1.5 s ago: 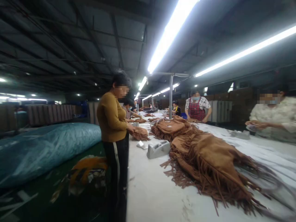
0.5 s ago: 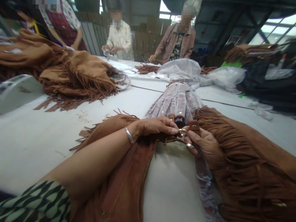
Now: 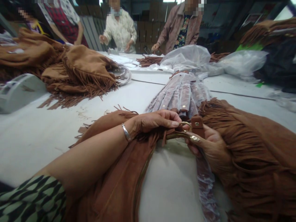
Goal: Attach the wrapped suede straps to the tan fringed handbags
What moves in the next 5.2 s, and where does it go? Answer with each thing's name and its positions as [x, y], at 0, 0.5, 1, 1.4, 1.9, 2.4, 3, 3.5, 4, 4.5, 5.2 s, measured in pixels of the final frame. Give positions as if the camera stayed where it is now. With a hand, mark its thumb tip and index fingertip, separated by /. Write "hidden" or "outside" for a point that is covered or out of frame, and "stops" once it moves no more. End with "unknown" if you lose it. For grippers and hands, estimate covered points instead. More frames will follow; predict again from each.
tan fringed suede handbag: [121, 170] [115, 179] [114, 178] [116, 177] [117, 180] [115, 181] [112, 183] [111, 181] [99, 193] [109, 174] [105, 181]
plastic-wrapped suede strap: [204, 176] [204, 179] [207, 179] [208, 179] [212, 186] [203, 182] [205, 189] [218, 201] [229, 221] [216, 196] [228, 203]
left hand: [182, 127]/[179, 127] [190, 126]/[185, 135] [186, 121]/[182, 136] [184, 122]/[183, 135] [190, 139]/[184, 146] [185, 144]/[187, 142] [184, 140]/[187, 137] [183, 140]/[180, 142] [187, 151]/[174, 138] [187, 148]/[174, 138] [187, 143]/[172, 135]
right hand: [185, 132]/[185, 129] [186, 132]/[189, 130] [190, 132]/[187, 129] [190, 129]/[187, 129] [189, 132]/[190, 136] [191, 129]/[188, 132] [191, 137]/[189, 133] [188, 139]/[192, 143] [185, 142]/[194, 145] [186, 131]/[185, 140] [190, 137]/[188, 141]

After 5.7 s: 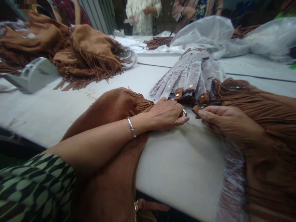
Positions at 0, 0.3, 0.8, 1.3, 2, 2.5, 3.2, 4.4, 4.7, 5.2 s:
tan fringed suede handbag: [113, 148] [113, 149] [112, 148] [110, 150] stops
plastic-wrapped suede strap: [234, 170] [222, 165] [217, 167] [221, 174] [204, 163] [204, 161] [222, 165] [219, 171] [219, 169] [221, 167]
left hand: [188, 118]/[177, 116] [190, 121]/[176, 118] [186, 128]/[177, 122] [186, 132]/[180, 120] [184, 128]/[177, 115] [188, 124]/[176, 115] [181, 116]/[176, 111] [181, 120]/[176, 115] stops
right hand: [196, 110]/[199, 119] [189, 113]/[195, 117] [181, 120]/[189, 124] [184, 121]/[194, 126] [186, 112]/[188, 119] [185, 112]/[189, 118] [193, 120]/[192, 116] [184, 125]/[188, 125] stops

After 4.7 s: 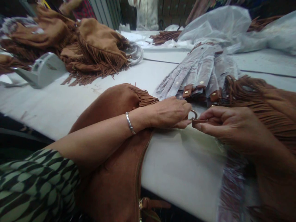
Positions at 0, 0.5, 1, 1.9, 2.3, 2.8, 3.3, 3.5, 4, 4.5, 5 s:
plastic-wrapped suede strap: [234, 173] [236, 171] [240, 161] [247, 157] [245, 161] [244, 168] [240, 166] [235, 169] [219, 172] [227, 174] [232, 177]
left hand: [191, 122]/[184, 116] [190, 120]/[184, 114] [188, 116]/[186, 101] [190, 112]/[185, 104] [191, 114]/[183, 107] [188, 113]/[181, 109] [187, 111]/[182, 109] [186, 109]/[182, 108] [183, 114]/[180, 113] [184, 123]/[182, 122] [186, 122]/[180, 118]
right hand: [194, 125]/[198, 125] [194, 125]/[200, 125] [203, 111]/[203, 122] [209, 108]/[200, 114] [199, 112]/[199, 131] [196, 114]/[199, 133] [195, 115]/[197, 134] [195, 113]/[197, 131] [196, 112]/[197, 122] [194, 118]/[198, 127] [194, 122]/[201, 131]

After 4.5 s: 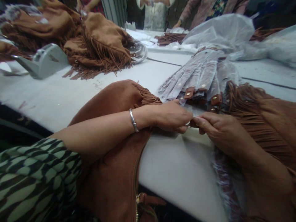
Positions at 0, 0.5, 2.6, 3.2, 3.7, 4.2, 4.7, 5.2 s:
tan fringed suede handbag: [116, 141] [115, 139] [158, 113] [95, 151] [93, 155] [93, 155] [93, 155] [100, 145]
plastic-wrapped suede strap: [223, 176] [228, 179] outside [250, 217] [249, 196] [240, 196] [234, 180] [234, 161]
left hand: [184, 124]/[182, 123] [186, 124]/[180, 120] [195, 131]/[199, 121] outside/[128, 208] outside/[204, 190] [201, 168]/[189, 172] outside/[175, 211] outside/[165, 204]
right hand: [194, 120]/[198, 129] [195, 123]/[200, 133] [292, 141]/[270, 138] outside outside/[225, 216] [283, 201]/[256, 187] [186, 176]/[188, 180] [215, 178]/[202, 171]

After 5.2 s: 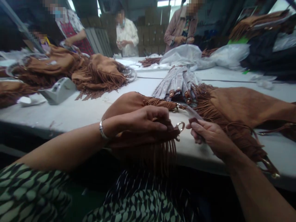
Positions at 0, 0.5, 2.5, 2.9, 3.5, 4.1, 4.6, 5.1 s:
tan fringed suede handbag: [134, 120] [145, 120] hidden hidden [138, 120] [139, 120] [135, 121] [135, 117]
plastic-wrapped suede strap: [194, 115] [192, 102] hidden [196, 104] [185, 105] [190, 104] [191, 105] [180, 98]
left hand: [169, 129]/[169, 127] [174, 111]/[169, 111] unknown
right hand: [189, 123]/[186, 128] [184, 109]/[183, 112] unknown

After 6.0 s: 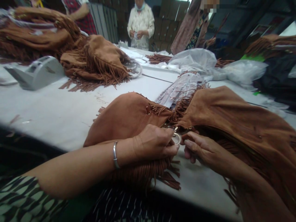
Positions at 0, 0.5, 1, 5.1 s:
tan fringed suede handbag: [129, 129] [128, 129] [129, 129] [120, 39]
plastic-wrapped suede strap: [197, 139] [206, 149] [199, 150] [149, 42]
left hand: [175, 146]/[168, 141] [182, 167]/[173, 155] [182, 172]/[174, 159] [174, 86]/[173, 86]
right hand: [181, 140]/[182, 148] [191, 149]/[192, 165] [184, 147]/[193, 164] [216, 126]/[218, 120]

